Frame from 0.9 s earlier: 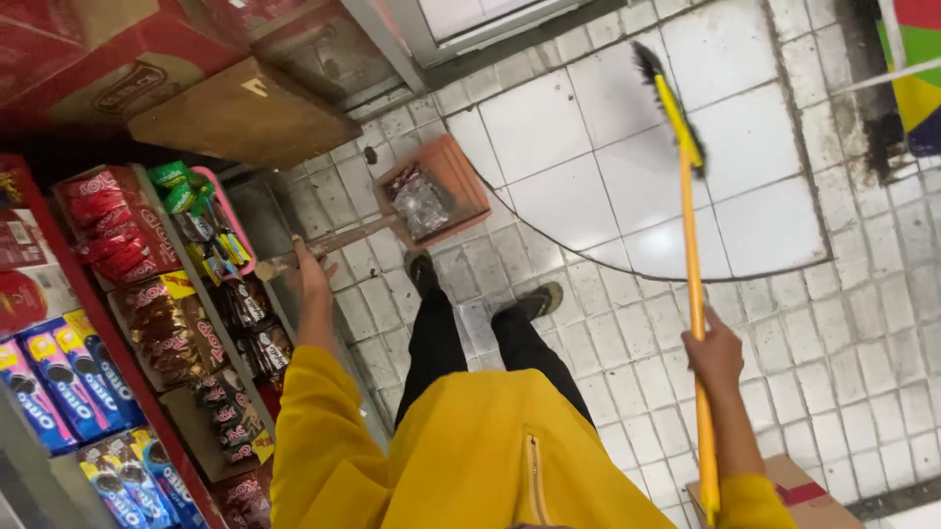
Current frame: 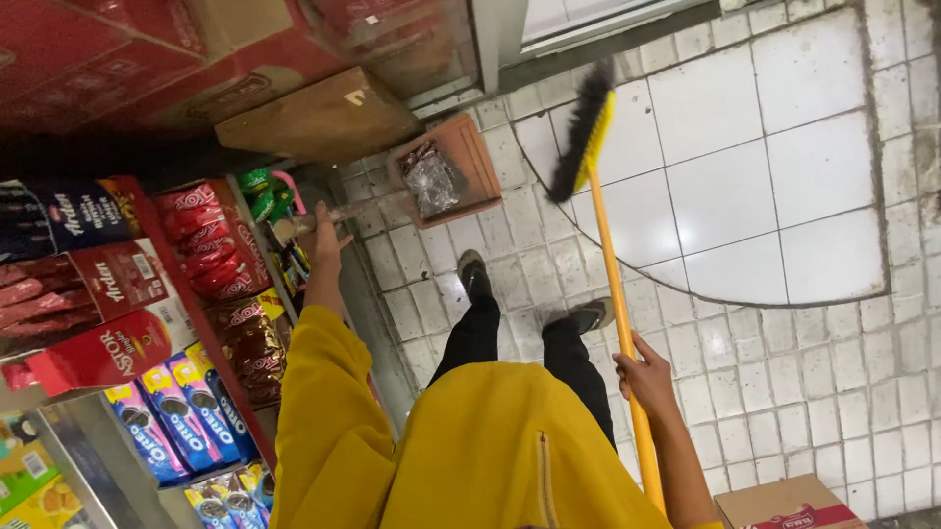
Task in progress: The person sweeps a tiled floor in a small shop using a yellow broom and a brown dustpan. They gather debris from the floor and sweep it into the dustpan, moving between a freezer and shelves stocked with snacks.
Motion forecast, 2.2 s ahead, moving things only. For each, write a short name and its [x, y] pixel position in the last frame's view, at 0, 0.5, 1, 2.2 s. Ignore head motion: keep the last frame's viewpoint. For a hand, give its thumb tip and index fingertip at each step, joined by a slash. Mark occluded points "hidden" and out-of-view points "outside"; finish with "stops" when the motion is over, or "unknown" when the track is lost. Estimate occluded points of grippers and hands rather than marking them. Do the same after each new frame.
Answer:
yellow broom with black bristles: [612, 272] [602, 243] [572, 277] [585, 253]
brown long-handled dustpan: [443, 173] [407, 184] [389, 184] [412, 166]
left hand: [322, 201]/[321, 214] [320, 175]/[313, 178] [336, 158]/[331, 155] [398, 122]/[389, 109]
right hand: [617, 356]/[632, 332] [636, 331]/[638, 309] [623, 346]/[622, 332] [691, 330]/[672, 292]

